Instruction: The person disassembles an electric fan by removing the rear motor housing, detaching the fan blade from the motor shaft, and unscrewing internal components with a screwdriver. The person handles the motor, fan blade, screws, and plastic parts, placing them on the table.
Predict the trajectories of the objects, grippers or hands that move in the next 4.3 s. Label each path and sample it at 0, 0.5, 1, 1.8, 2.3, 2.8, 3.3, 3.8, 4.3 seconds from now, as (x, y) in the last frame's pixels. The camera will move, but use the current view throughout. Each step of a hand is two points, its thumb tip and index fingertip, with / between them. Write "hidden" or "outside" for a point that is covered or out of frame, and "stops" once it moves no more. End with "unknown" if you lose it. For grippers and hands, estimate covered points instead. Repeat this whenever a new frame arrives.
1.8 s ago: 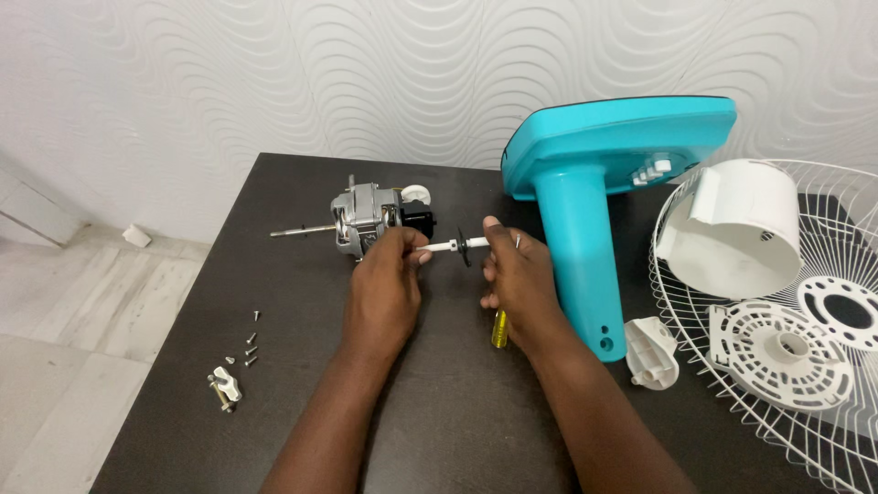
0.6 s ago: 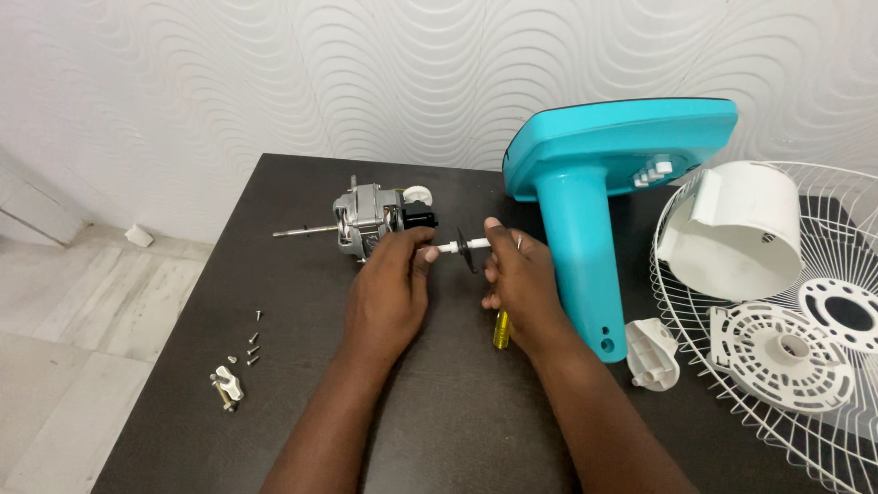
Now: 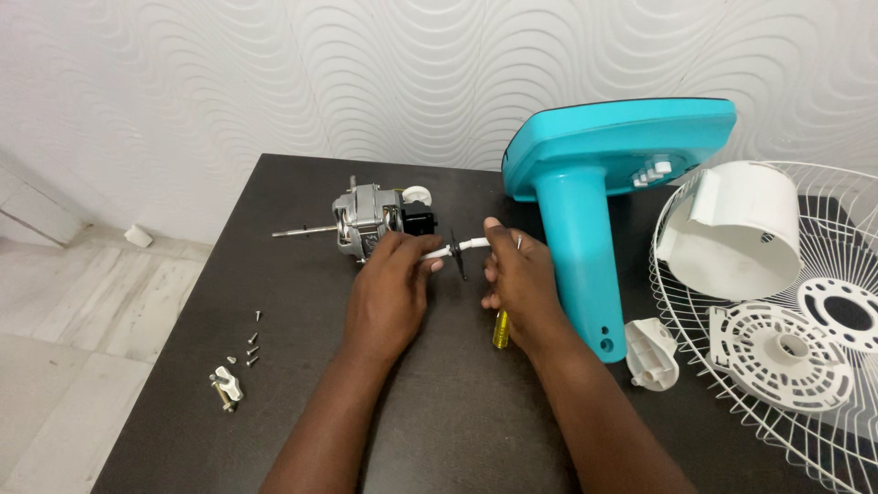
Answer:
white plastic gear shaft: (438, 254) (431, 249) (430, 248) (446, 243) (429, 240) (422, 238) (435, 252) stops
black gearbox cover plate: (457, 252) (445, 250) (444, 248) (455, 246) (458, 243) (430, 277) hidden hidden hidden
left hand: (436, 259)/(437, 241) (427, 255)/(429, 247) (426, 254)/(430, 240) (419, 264)/(445, 232) (415, 244)/(420, 235) (410, 242)/(412, 233) (423, 247)/(424, 239) (430, 253)/(429, 240) (422, 256)/(429, 233)
right hand: (487, 223)/(493, 255) (483, 228)/(485, 250) (478, 242)/(467, 238) (476, 240)/(465, 237) (473, 239)/(471, 239) (462, 252)/(460, 248) (472, 249)/(462, 243) (477, 243)/(465, 241) (479, 248)/(466, 241)

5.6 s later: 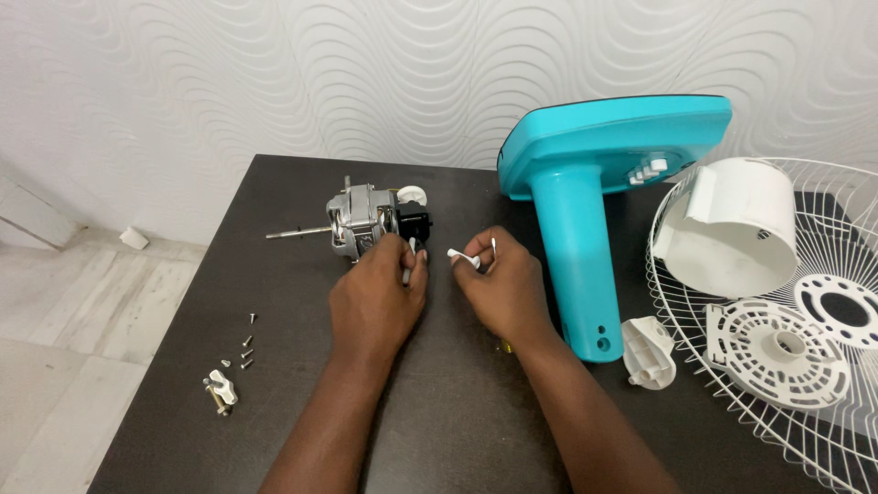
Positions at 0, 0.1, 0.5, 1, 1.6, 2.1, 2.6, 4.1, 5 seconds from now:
white plastic gear shaft: (410, 257) (412, 255) (413, 243) (413, 240) (414, 235) (415, 231) (423, 239) stops
white plastic knob pin: (464, 257) (463, 257) (464, 257) (463, 257) (463, 257) (462, 257) (463, 256) (497, 324) (611, 377)
yellow-handled screwdriver: (505, 344) (506, 346) (506, 344) (507, 346) (507, 346) (506, 346) (507, 346) (532, 328) (658, 390)
left hand: (421, 255)/(402, 267) (425, 253)/(406, 264) (417, 259)/(401, 268) (421, 251)/(404, 262) (426, 248)/(409, 260) (435, 257)/(415, 254) (441, 255)/(411, 256) (494, 333)/(495, 307) (574, 388)/(585, 367)
right hand: (455, 260)/(469, 257) (455, 261)/(468, 258) (455, 259)/(468, 258) (455, 258)/(468, 259) (455, 262)/(467, 261) (455, 260)/(467, 259) (457, 261)/(469, 258) (498, 351)/(503, 326) (603, 389)/(624, 380)

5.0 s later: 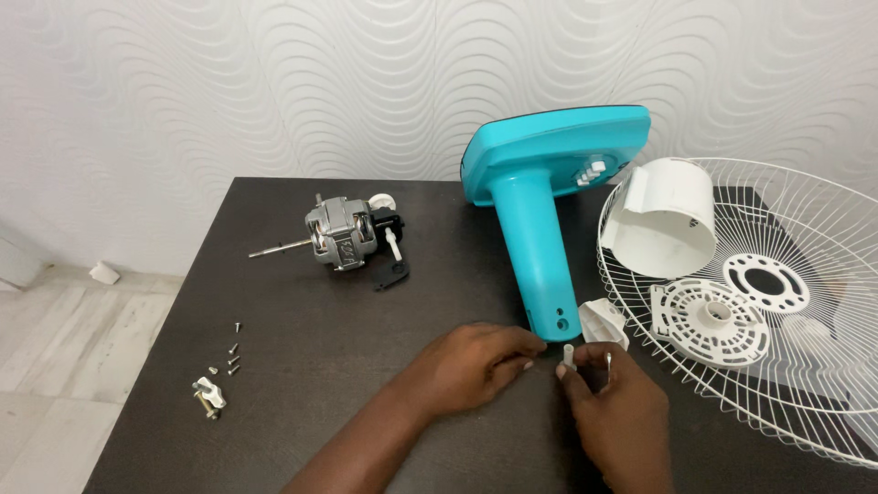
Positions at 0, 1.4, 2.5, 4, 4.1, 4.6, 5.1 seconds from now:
white plastic knob pin: (568, 357) (595, 355) (596, 344) (594, 358) stops
yellow-handled screwdriver: (608, 364) (629, 365) (632, 360) (434, 354) (435, 355) (436, 350) (435, 347)
left hand: (533, 364)/(542, 345) (543, 374)/(570, 322) (538, 366)/(537, 345) (369, 246)/(337, 222) (366, 246)/(317, 213) (383, 252)/(319, 207) (378, 252)/(332, 217)
right hand: (561, 367)/(580, 358) (581, 363)/(604, 369) (588, 352)/(611, 367) (397, 273)/(402, 246) (397, 275)/(400, 245) (395, 271)/(397, 251) (394, 269)/(397, 257)

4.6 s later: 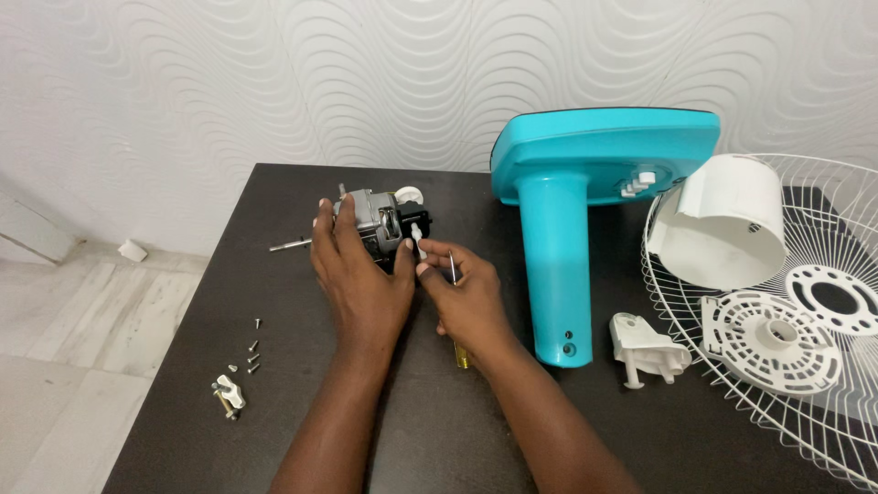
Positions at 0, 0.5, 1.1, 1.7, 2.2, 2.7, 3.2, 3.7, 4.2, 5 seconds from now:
white plastic gear shaft: (418, 242) (417, 242) (415, 257) (417, 279) (426, 282) (456, 271) stops
silver fan motor: (369, 222) (366, 224) (352, 222) (348, 224) (341, 224) stops
left hand: (408, 248)/(342, 198) (403, 248)/(355, 209) (391, 243)/(341, 210) (386, 242)/(337, 212) (387, 249)/(361, 225) (440, 256)/(438, 246) (452, 261)/(451, 253) (445, 255)/(439, 247) (439, 246)/(437, 244) (442, 247)/(438, 244)
right hand: (420, 269)/(423, 246) (419, 266)/(422, 253) (425, 266)/(431, 259) (431, 256)/(434, 259) (442, 255)/(445, 266) (476, 247)/(465, 258) stops

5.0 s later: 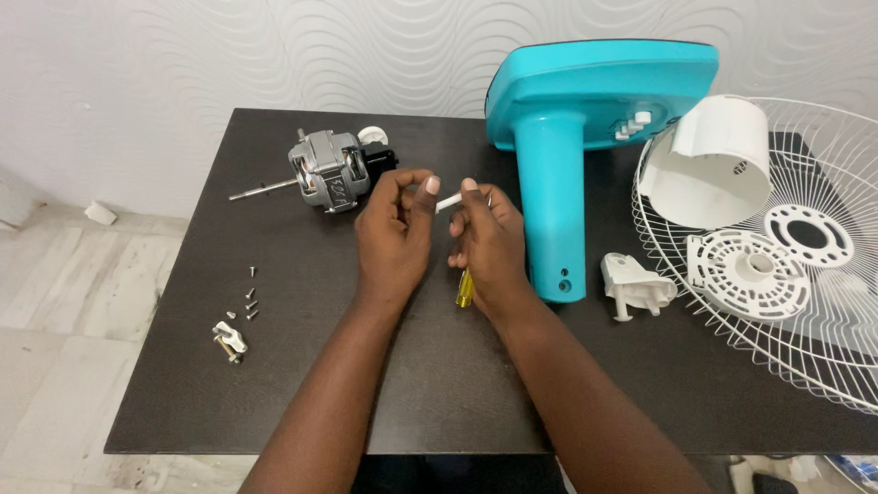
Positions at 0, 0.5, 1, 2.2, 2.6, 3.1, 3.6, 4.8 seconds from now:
white plastic gear shaft: (449, 202) (445, 198) (438, 184) (433, 192) (474, 218) (502, 238) (600, 249) (621, 245)
left hand: (435, 182)/(430, 181) (441, 186)/(426, 175) (425, 182)/(417, 171) (433, 183)/(436, 187) (472, 210)/(474, 211) (499, 231)/(497, 234) (521, 261)/(517, 260) (522, 262)/(513, 266)
right hand: (469, 181)/(460, 200) (466, 188)/(459, 199) (464, 184)/(448, 221) (439, 214)/(446, 220) (472, 246)/(491, 264) (496, 257)/(512, 263) (619, 259)/(626, 262) (637, 252)/(641, 261)

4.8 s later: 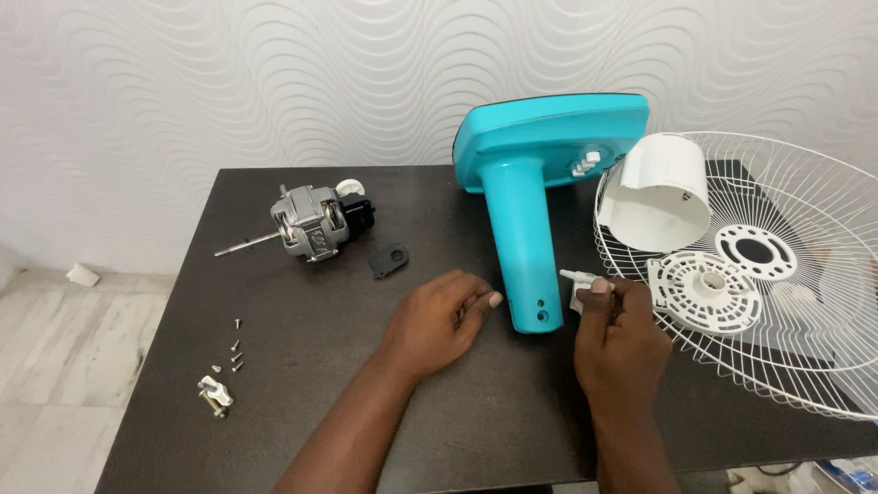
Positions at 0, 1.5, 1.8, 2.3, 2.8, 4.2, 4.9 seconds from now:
white plastic gear shaft: (583, 277) hidden (604, 330) (586, 337) stops
white plastic knob pin: (588, 331) (588, 331) (571, 325) (555, 333) stops
yellow-handled screwdriver: hidden (613, 416) (613, 419) (610, 421) (601, 418) hidden (424, 259)
left hand: (495, 299)/(488, 303) (498, 301)/(489, 302) (498, 301)/(489, 304) (493, 297)/(482, 300) (446, 262)/(436, 267) (409, 262)/(389, 240) (401, 251)/(400, 254)
right hand: (597, 283)/(603, 291) (620, 318)/(631, 328) (620, 317)/(628, 325) (624, 322)/(623, 333) (612, 313)/(604, 334) (407, 241)/(417, 263) (407, 249)/(411, 244)

